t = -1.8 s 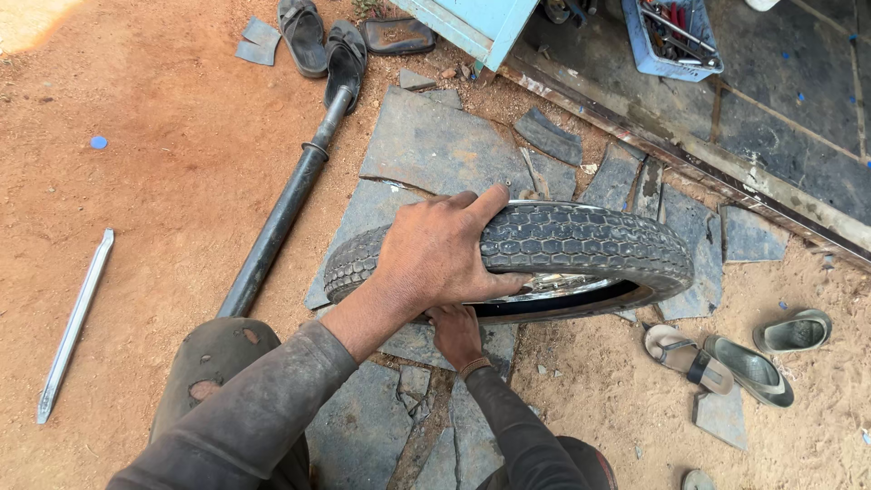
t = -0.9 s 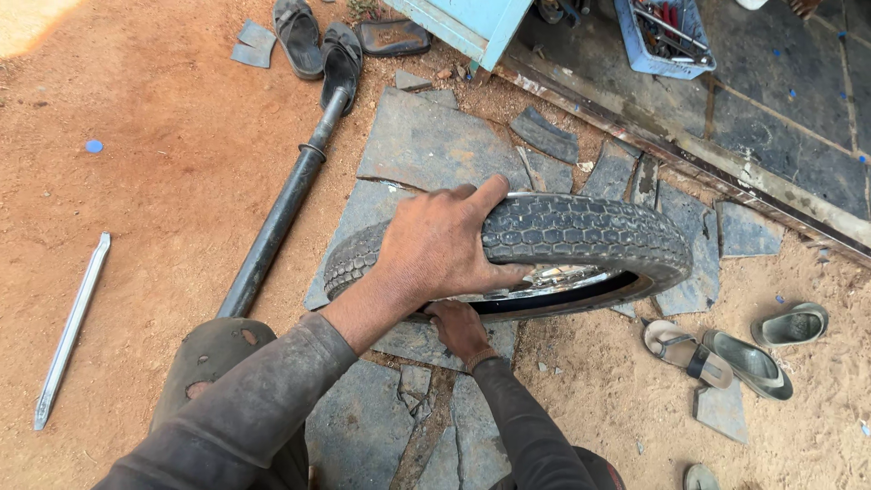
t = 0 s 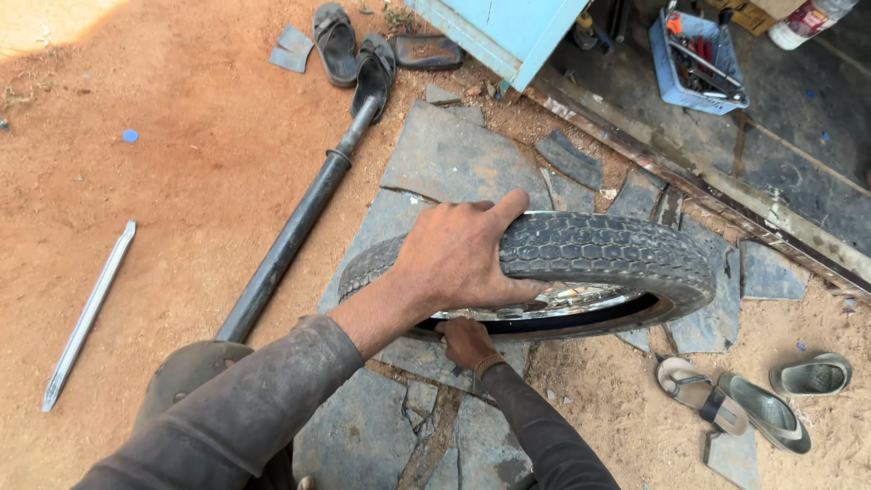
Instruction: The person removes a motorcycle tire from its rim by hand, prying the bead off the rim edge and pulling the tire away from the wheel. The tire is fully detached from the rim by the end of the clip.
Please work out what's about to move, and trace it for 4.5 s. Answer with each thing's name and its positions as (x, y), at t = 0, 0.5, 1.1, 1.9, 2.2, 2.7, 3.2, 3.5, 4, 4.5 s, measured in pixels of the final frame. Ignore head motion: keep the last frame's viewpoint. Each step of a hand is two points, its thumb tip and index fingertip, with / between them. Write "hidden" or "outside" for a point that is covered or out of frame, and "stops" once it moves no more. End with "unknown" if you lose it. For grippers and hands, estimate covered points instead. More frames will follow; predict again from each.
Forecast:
left hand: (542, 290)/(513, 222) (556, 292)/(540, 216) (541, 268)/(513, 196) (542, 262)/(508, 191) (546, 256)/(510, 192) (551, 266)/(517, 191) (558, 273)/(527, 209) (561, 270)/(530, 206) (558, 281)/(528, 212) (543, 276)/(504, 202)
right hand: (454, 340)/(441, 333) (438, 334)/(440, 319) (440, 337)/(438, 327) (451, 346)/(448, 336) (454, 347)/(447, 339) (448, 350)/(440, 331) (444, 340)/(440, 322) (446, 345)/(445, 323) (487, 322)/(500, 303) (506, 306)/(503, 313)

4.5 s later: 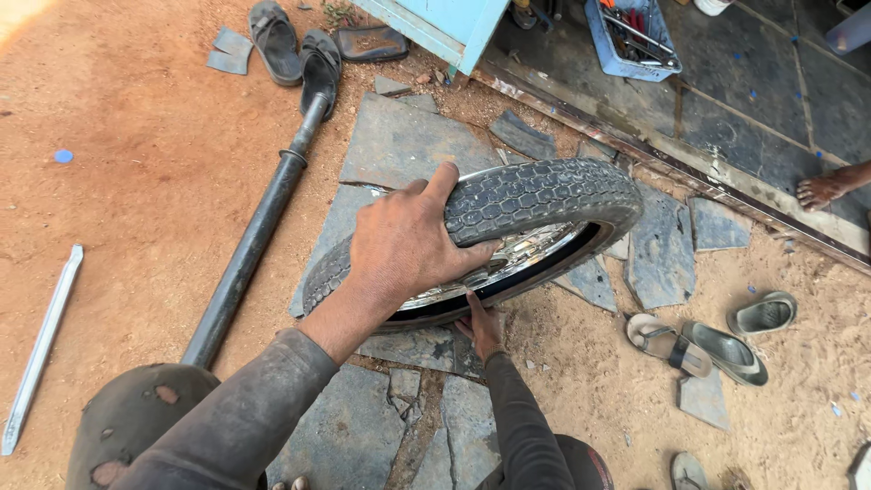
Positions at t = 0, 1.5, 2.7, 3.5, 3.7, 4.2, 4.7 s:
spoked motorcycle wheel with black tire: (474, 246) (392, 308) (396, 306) (405, 302) (404, 298) (399, 303) (398, 308)
left hand: (493, 247)/(450, 181) (300, 296)/(256, 273) (310, 289)/(281, 240) (314, 288)/(275, 267) (311, 283)/(273, 263) (316, 296)/(277, 271) (313, 297)/(278, 269)
right hand: (472, 290)/(470, 297) (485, 316)/(515, 306) (487, 321)/(527, 305) (563, 276)/(573, 275) (668, 265)/(664, 261) (496, 321)/(512, 314) (488, 329)/(527, 293)

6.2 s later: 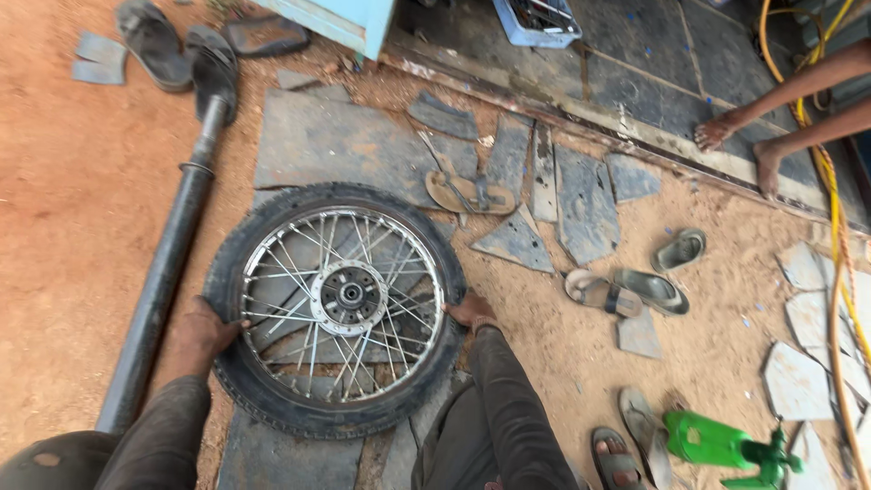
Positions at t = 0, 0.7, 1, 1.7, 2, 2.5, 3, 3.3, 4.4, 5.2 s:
left hand: (250, 324)/(202, 307) (249, 322)/(227, 274) (438, 322)/(425, 299) (445, 342)/(430, 322) (443, 336)/(434, 318) (451, 334)/(434, 320) (462, 355)/(438, 321) (452, 336)/(441, 322) (391, 316)/(378, 293) (245, 293)/(203, 293)
right hand: (437, 304)/(469, 294) (436, 307)/(467, 289) (450, 319)/(466, 321) (447, 320)/(460, 316) (444, 317)/(454, 319) (445, 317)/(462, 315) (448, 319)/(470, 314) (450, 323)/(472, 320) (448, 322)/(475, 320) (529, 278)/(535, 282)

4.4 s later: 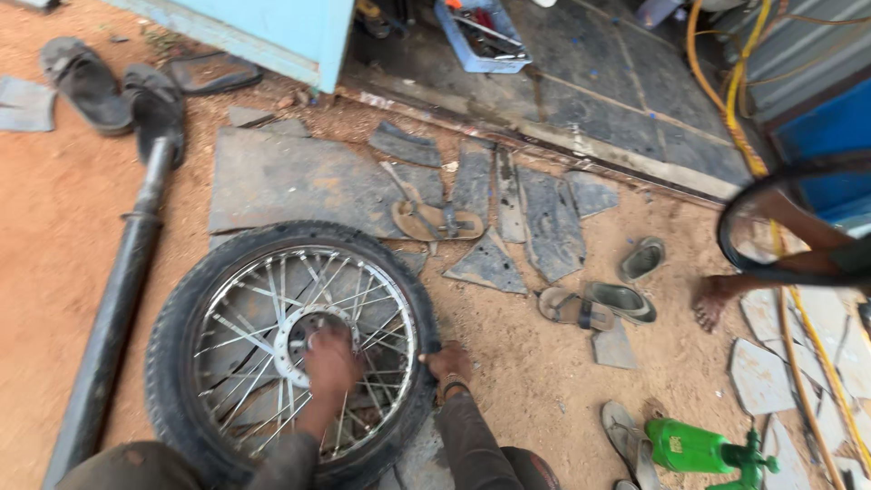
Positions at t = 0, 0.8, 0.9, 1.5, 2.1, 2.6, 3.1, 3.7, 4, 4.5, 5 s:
spoked motorcycle wheel with black tire: (298, 353) (312, 344) (313, 351) (310, 360) (309, 360) (304, 362) (313, 356) (313, 352) (321, 351) (321, 357) (321, 359)
black inner tube with blue stripe: hidden hidden hidden hidden hidden (369, 325) (279, 374) (292, 349) (308, 291) (488, 255) (344, 323)
left hand: (358, 357)/(342, 334) (192, 349)/(144, 353) (197, 353)/(144, 353) (193, 361)/(129, 355) (188, 363)/(137, 363) (190, 362)/(131, 359) (197, 351)/(140, 340) (203, 351)/(154, 340) (200, 355)/(155, 348) (209, 360)/(150, 358) (204, 359)/(145, 358)
right hand: (420, 357)/(448, 351) (499, 305)/(506, 307) (570, 296)/(574, 298) (544, 401)/(539, 394) (558, 362)/(546, 336) (529, 308)/(502, 273) (383, 395)/(444, 417) (428, 267)/(433, 248) (447, 192)/(409, 169) (567, 117)/(516, 108) (234, 248)/(204, 209)

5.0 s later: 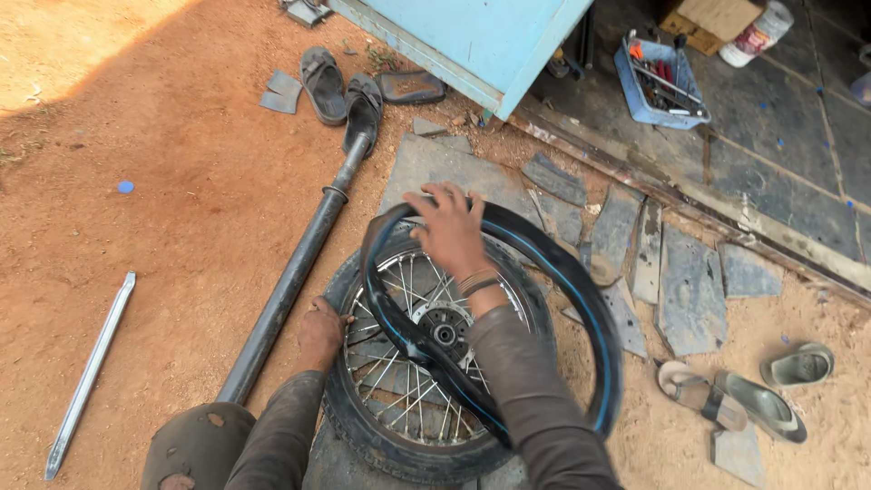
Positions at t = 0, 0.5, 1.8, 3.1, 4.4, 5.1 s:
black inner tube with blue stripe: (493, 320) (468, 301) (460, 345) (463, 314) stops
left hand: (352, 319)/(312, 305) (349, 319)/(309, 306) (329, 330)/(314, 322) (370, 395)/(382, 382) (353, 401)/(377, 369) (348, 407)/(368, 388)
right hand: (419, 234)/(407, 199) (423, 339)/(430, 328) (466, 361)/(474, 350) (389, 387)/(386, 372) (376, 380)/(372, 365) (386, 403)/(385, 386)

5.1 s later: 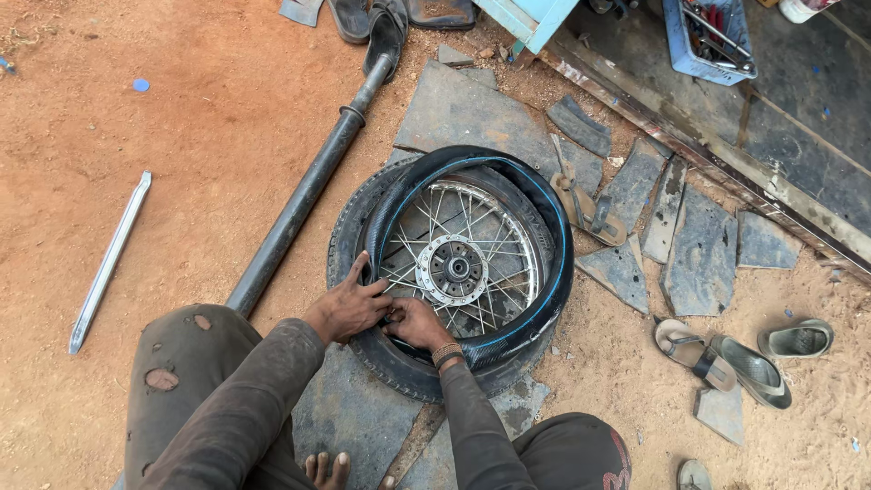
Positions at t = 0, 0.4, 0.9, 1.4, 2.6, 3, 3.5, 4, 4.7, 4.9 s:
black inner tube with blue stripe: (468, 257) (466, 258) (459, 261) (461, 262) (465, 270) (452, 262) (455, 257) (457, 265) (453, 260) (448, 257)
left hand: (351, 331)/(372, 317) (346, 335)/(373, 321) (355, 325)/(355, 330) (355, 328)/(364, 327) (353, 363)/(369, 347) (355, 373)/(365, 355) (359, 366)/(367, 351) (363, 381)/(377, 357) (365, 374)/(382, 361) (351, 365)/(386, 354)
right hand: (387, 334)/(388, 319) (387, 339)/(380, 329) (372, 370)/(381, 328) (403, 358)/(413, 345) (401, 397)/(408, 365) (448, 380)/(450, 355) (454, 368)/(440, 353) (407, 414)/(417, 380) (380, 399)/(411, 355) (379, 396)/(396, 363)

